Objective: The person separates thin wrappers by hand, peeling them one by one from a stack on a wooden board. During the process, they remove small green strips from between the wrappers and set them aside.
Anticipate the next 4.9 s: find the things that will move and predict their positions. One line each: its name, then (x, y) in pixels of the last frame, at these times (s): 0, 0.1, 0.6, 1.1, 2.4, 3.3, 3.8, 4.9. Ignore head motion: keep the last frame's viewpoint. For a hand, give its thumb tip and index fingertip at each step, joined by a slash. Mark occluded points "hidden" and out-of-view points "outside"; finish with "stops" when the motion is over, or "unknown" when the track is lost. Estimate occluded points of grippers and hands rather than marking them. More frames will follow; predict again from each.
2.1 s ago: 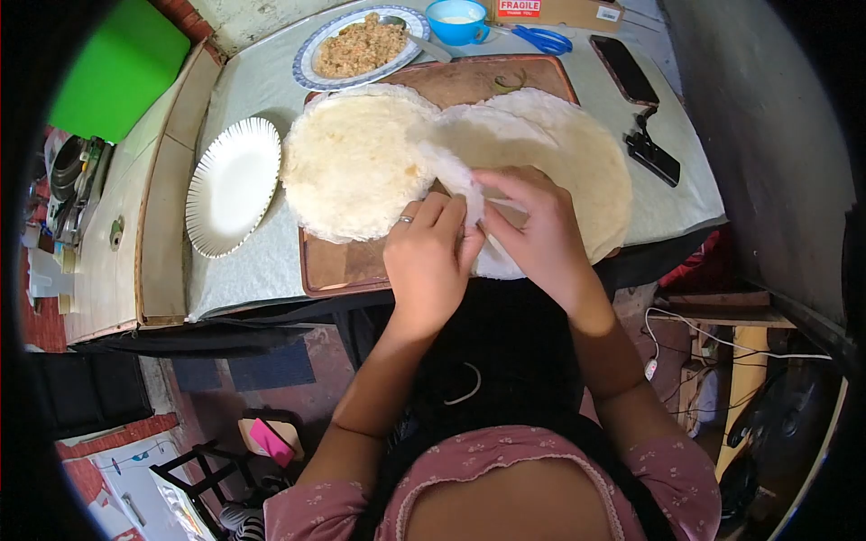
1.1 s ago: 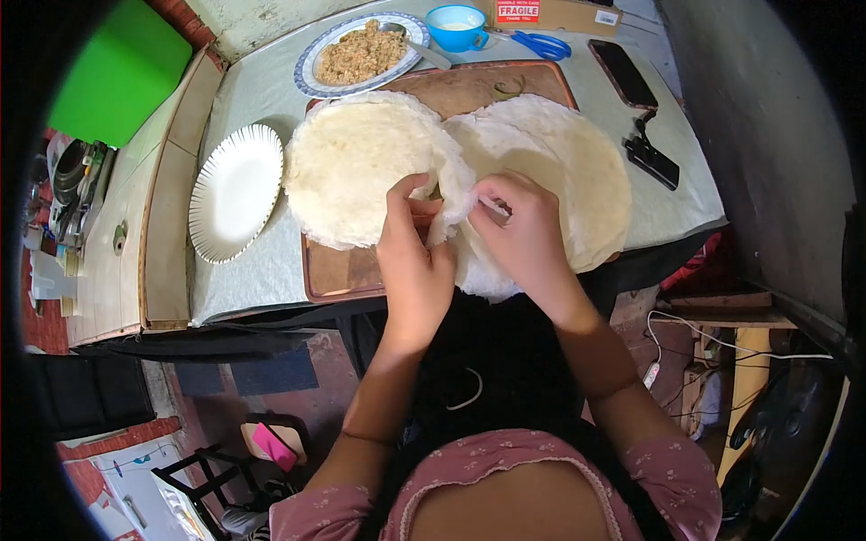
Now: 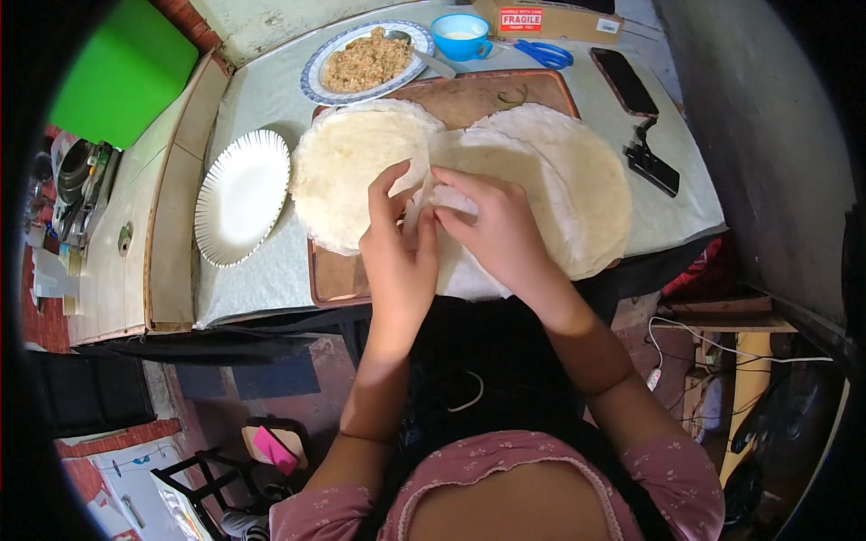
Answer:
thin round wrapper: (494, 183) (495, 179) (506, 181) (527, 192) (525, 186) (533, 199) (490, 234) (504, 243)
torn wrapper piece: hidden hidden hidden hidden hidden hidden (506, 258) (538, 265)
left hand: (427, 214)/(400, 166) (424, 214)/(398, 169) (429, 223)/(412, 176) (423, 212)/(402, 173) (443, 227)/(417, 172) (447, 199)/(439, 155) (438, 205)/(432, 165) (487, 180)/(483, 167)
right hand: (442, 216)/(436, 178) (442, 221)/(435, 185) (437, 211)/(440, 191) (439, 200)/(447, 190) (454, 206)/(460, 197) (461, 198)/(463, 186) (518, 188)/(525, 183) (521, 185)/(532, 165)

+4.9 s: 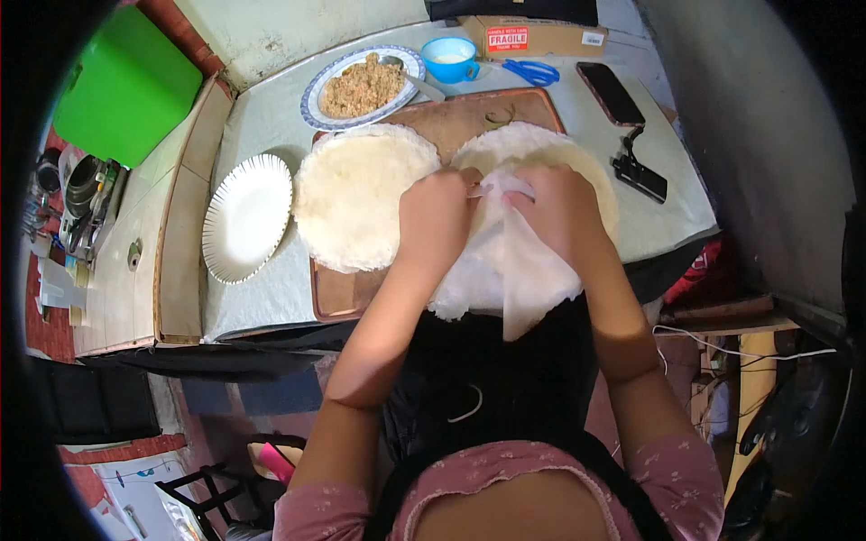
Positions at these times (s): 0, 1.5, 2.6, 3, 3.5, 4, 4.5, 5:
thin round wrapper: (494, 257) (513, 241) (517, 252) (516, 254) (515, 256) (511, 250) stops
torn wrapper piece: (528, 277) (560, 264) (622, 283) (601, 292) (611, 315) (611, 314) (617, 319) (620, 318)
left hand: (475, 198)/(472, 186) (506, 236)/(503, 191) (508, 236)/(504, 193) unknown
right hand: (508, 201)/(518, 182) (575, 207)/(582, 209) (674, 289)/(674, 296) (633, 280)/(633, 283) (620, 322)/(627, 326) (633, 316)/(632, 312) (641, 324)/(634, 317) (641, 326)/(635, 317)

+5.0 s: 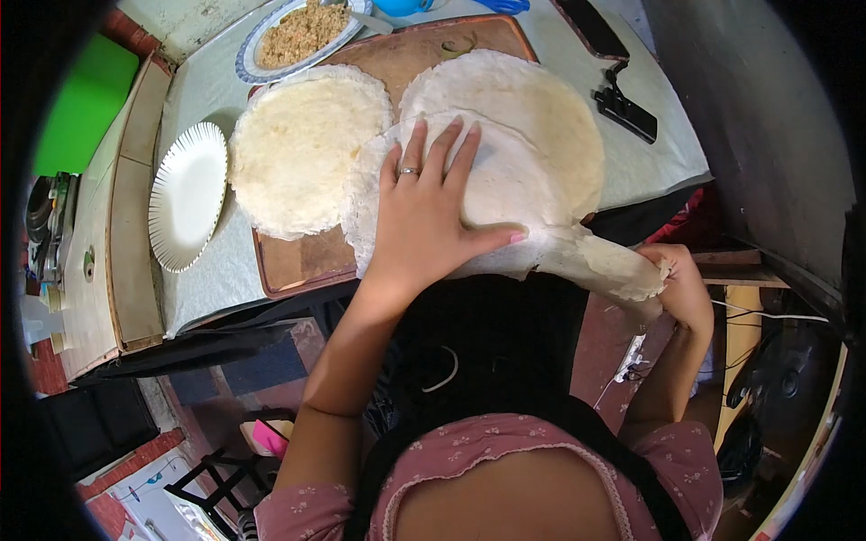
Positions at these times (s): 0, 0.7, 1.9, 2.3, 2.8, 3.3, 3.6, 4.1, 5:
torn wrapper piece: (609, 270) (608, 275) (562, 275) (524, 291) (567, 292) (622, 275) (587, 305) (456, 260) (290, 120)
right hand: (633, 280)/(626, 271) (639, 280)/(628, 268) (563, 309)/(555, 251) (524, 271)/(527, 263) (560, 275)/(560, 278) (623, 261)/(624, 268) (589, 286)/(581, 268) (448, 233)/(442, 204) (342, 86)/(343, 79)

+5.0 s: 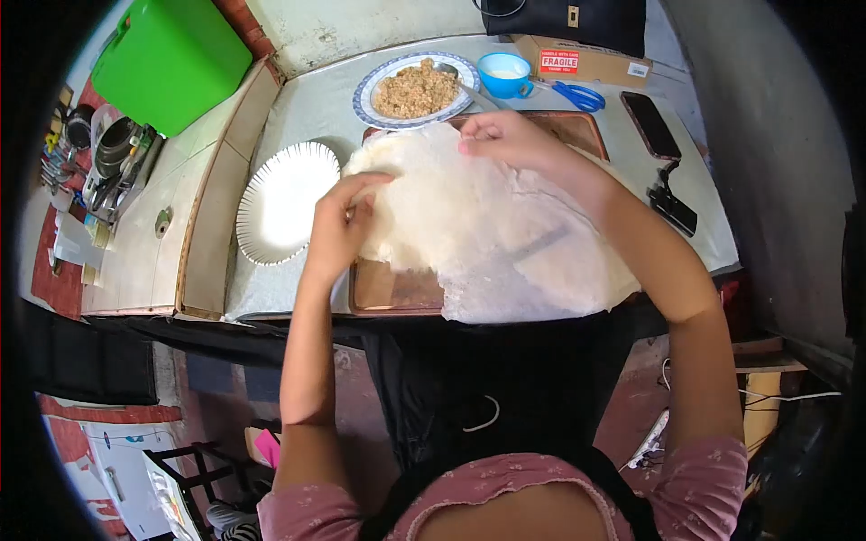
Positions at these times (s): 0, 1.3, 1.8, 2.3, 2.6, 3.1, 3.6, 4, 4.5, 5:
thin round wrapper: (521, 257) (559, 228) (574, 223) (569, 244) (571, 237) stops
left hand: (370, 197)/(385, 176) (548, 276)/(549, 254) (558, 303)/(549, 297) (539, 306)/(543, 303) (537, 303)/(542, 296) (535, 306)/(539, 301) (536, 285)/(535, 282) (528, 292)/(530, 287) (532, 289)/(524, 292) (534, 292)/(524, 293)
right hand: (460, 154)/(458, 147) (604, 179)/(609, 179) (637, 250)/(647, 226) (619, 311)/(626, 292) (558, 306)/(563, 289) (554, 291)/(564, 289) (550, 294)/(559, 281) (545, 296)/(545, 282) (551, 281)/(556, 273) (554, 282)/(558, 275)

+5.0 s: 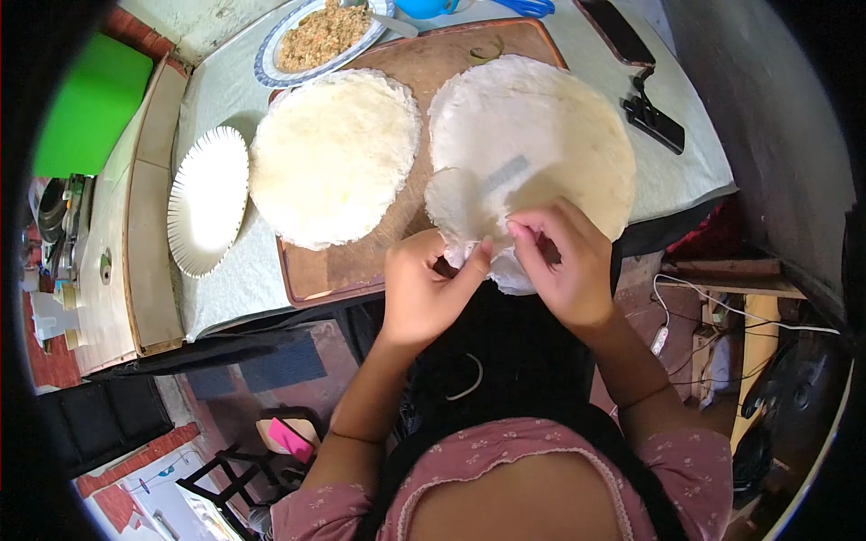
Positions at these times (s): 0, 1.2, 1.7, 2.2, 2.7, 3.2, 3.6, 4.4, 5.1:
thin round wrapper: (528, 165) (525, 205) (355, 166) (337, 156) (342, 156) (348, 154) (354, 156) (322, 151) (322, 151)
flat green leaf strip: (501, 176) (501, 176) (501, 176) (501, 176) (501, 176) (501, 176) (470, 196) (563, 115) (611, 77)
left hand: (491, 248)/(478, 249) (452, 244)/(442, 194) (290, 117)/(284, 119) (278, 106)/(273, 94) (277, 115)/(275, 106) (331, 88)/(329, 74) (345, 89)/(341, 76) (445, 196)/(463, 152) (418, 220)/(435, 164)
right hand: (513, 232)/(517, 223) (577, 200)/(591, 164) (586, 188)/(587, 171) (587, 189)/(588, 170) (586, 188)/(588, 170) (489, 220)/(475, 185) (477, 210)/(466, 188) (633, 65)/(636, 60) (594, 202)/(609, 161)

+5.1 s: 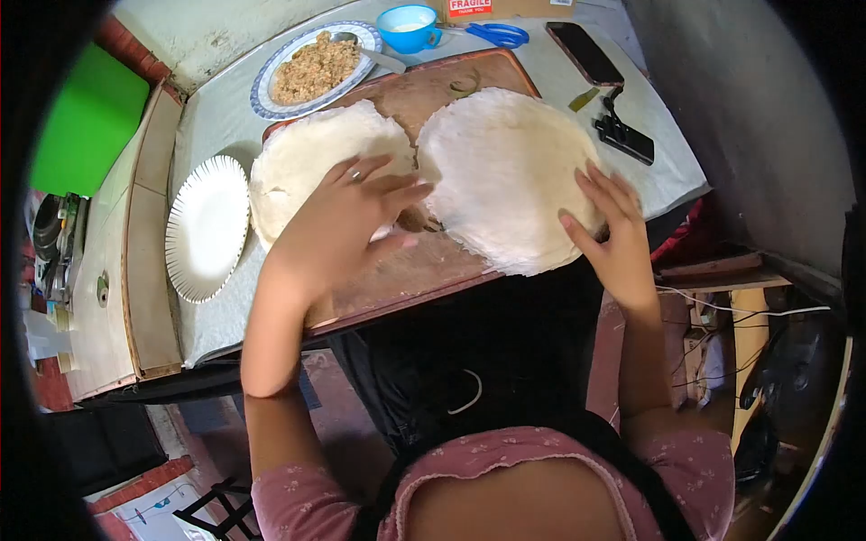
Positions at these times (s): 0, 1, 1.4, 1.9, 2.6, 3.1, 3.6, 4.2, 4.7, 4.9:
left hand: (414, 241)/(427, 190) (442, 274)/(455, 251) (445, 274)/(453, 252) (449, 273)/(452, 247) (398, 142)/(427, 127) (395, 147)/(426, 129) (397, 143)/(424, 128) (419, 183)/(442, 158) (420, 203)/(442, 182) (422, 200)/(442, 185)
right hand: (572, 216)/(583, 178) (487, 250)/(487, 235) (510, 223)/(508, 205) (593, 164)/(596, 140) (456, 131)/(460, 122) (460, 131)/(460, 125) (472, 138)/(474, 130) (483, 132)/(481, 126) (491, 144)/(469, 125) (479, 153)/(459, 133)

